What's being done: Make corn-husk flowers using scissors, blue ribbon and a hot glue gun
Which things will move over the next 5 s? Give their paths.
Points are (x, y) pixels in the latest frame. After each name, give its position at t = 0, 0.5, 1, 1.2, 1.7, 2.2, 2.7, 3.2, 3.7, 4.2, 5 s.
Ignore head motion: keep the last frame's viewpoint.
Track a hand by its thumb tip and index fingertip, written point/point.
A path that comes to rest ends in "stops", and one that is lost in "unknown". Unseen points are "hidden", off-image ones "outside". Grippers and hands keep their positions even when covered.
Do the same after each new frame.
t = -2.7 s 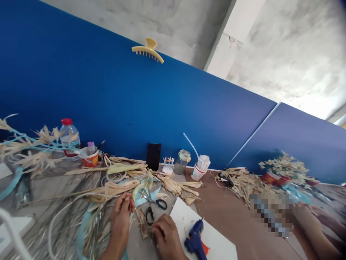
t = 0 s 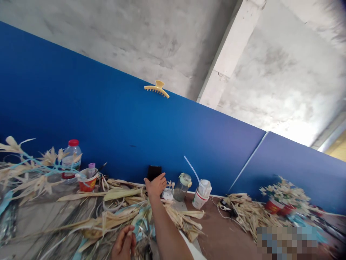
long light-blue ribbon: (139, 224) (81, 249) (79, 250) (79, 251) outside outside outside outside outside outside outside
left hand: (133, 227)/(135, 228) (135, 228)/(135, 228) (136, 228)/(135, 229) (135, 228)/(135, 229) (139, 229)/(139, 230) (143, 232)/(143, 233) (143, 233)/(144, 233) (142, 232)/(143, 233) (141, 231)/(142, 232) (140, 231)/(141, 232) (141, 231)/(141, 228)
right hand: (149, 176)/(164, 172) (146, 194)/(147, 191) (148, 191)/(149, 190) (150, 186)/(152, 180) (155, 197)/(151, 196) (141, 204)/(138, 205) (133, 212)/(130, 210) (142, 191)/(138, 189) (136, 195)/(134, 190) (124, 203)/(120, 203) (153, 225)/(155, 230)

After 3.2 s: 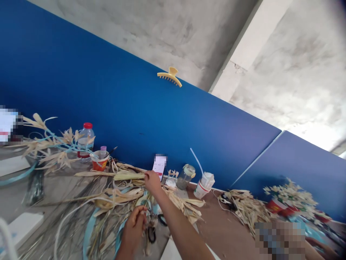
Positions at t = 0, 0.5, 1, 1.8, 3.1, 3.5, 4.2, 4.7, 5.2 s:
thin ribbon-wrapped wire stem: (146, 209) (144, 208) (144, 208) (149, 208) (153, 217) (159, 216) (158, 214) (156, 216) (155, 218)
long light-blue ribbon: (89, 233) (89, 234) (89, 235) (89, 239) (99, 254) (103, 255) (97, 254) (95, 253) (94, 252)
left hand: (147, 209)/(147, 211) (146, 208)/(146, 210) (145, 208)/(146, 209) (146, 207)/(146, 206) (150, 209)/(147, 209) (155, 214)/(147, 217) (157, 215)/(152, 216) (156, 214)/(151, 214) (160, 219)/(156, 215)
right hand: (147, 176)/(144, 174) (141, 179)/(140, 174) (130, 184)/(127, 184) (158, 204)/(159, 209) (157, 227)/(158, 234) (170, 221)/(170, 225) (166, 215)/(166, 208) (159, 217)/(157, 213) (158, 218)/(155, 217)

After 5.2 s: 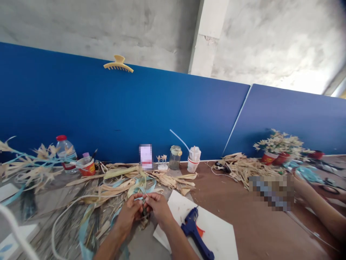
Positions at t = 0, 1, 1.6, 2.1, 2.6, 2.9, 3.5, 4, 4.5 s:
thin ribbon-wrapped wire stem: (142, 199) (147, 198) (149, 198) (145, 200) (148, 199) (143, 200) stops
left hand: (145, 198)/(144, 196) (148, 202)/(148, 205) (150, 206)/(147, 211) (150, 205)/(145, 210) (149, 202)/(145, 207) stops
right hand: (144, 198)/(142, 198) (148, 195)/(149, 198) (156, 188)/(153, 190) (145, 202)/(144, 202) (152, 189)/(150, 197) (142, 201)/(140, 201) (146, 197)/(148, 202) stops

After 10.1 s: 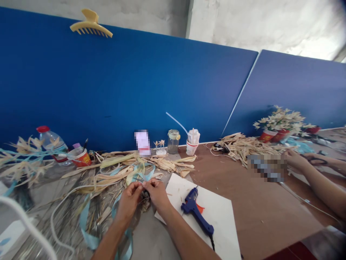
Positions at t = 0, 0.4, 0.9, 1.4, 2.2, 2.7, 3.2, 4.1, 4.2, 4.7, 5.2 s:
black-handled scissors: (145, 187) (145, 187) (145, 187) (145, 187) (145, 187) (145, 187) (145, 187) (149, 179) (151, 175) (158, 168) (158, 169)
thin ribbon-wrapped wire stem: (142, 183) (144, 184) (145, 185) (144, 186) (143, 185) (143, 186) (138, 182) (138, 185) (137, 186) (144, 191) (133, 182)
left hand: (146, 184)/(144, 188) (146, 185)/(144, 188) (147, 189)/(146, 190) (146, 188)/(143, 192) (146, 186)/(144, 190) (146, 188)/(143, 193) (138, 184)/(135, 188) (143, 185)/(139, 189) (143, 185)/(140, 190) (149, 189)/(145, 196) (136, 180)/(133, 186)
right hand: (144, 183)/(146, 188) (145, 182)/(147, 188) (146, 181)/(148, 188) (148, 176)/(147, 187) (144, 185)/(146, 189) (144, 185)/(145, 188) (152, 185)/(149, 184) (161, 177)/(157, 173) (163, 175)/(159, 171) (168, 171)/(164, 167) (164, 173)/(163, 168)

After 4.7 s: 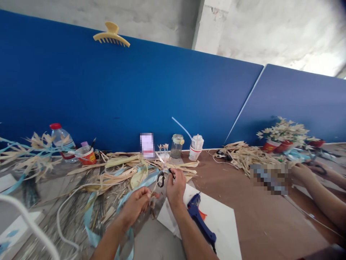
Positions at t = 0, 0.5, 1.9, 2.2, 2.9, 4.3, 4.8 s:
black-handled scissors: (164, 170) (164, 172) (155, 190) (153, 193) (152, 193) (154, 181) (157, 180)
thin ribbon-wrapped wire stem: (149, 192) (139, 183) (133, 183) (133, 183) (135, 183) (145, 184) (147, 186)
left hand: (154, 190)/(149, 198) (142, 181)/(138, 186) (136, 179)/(133, 185) unknown
right hand: (172, 174)/(169, 171) (168, 176)/(167, 171) (155, 198)/(151, 194) (156, 202)/(150, 197) (157, 200)/(148, 196) (149, 185)/(145, 184) (148, 186)/(148, 188)

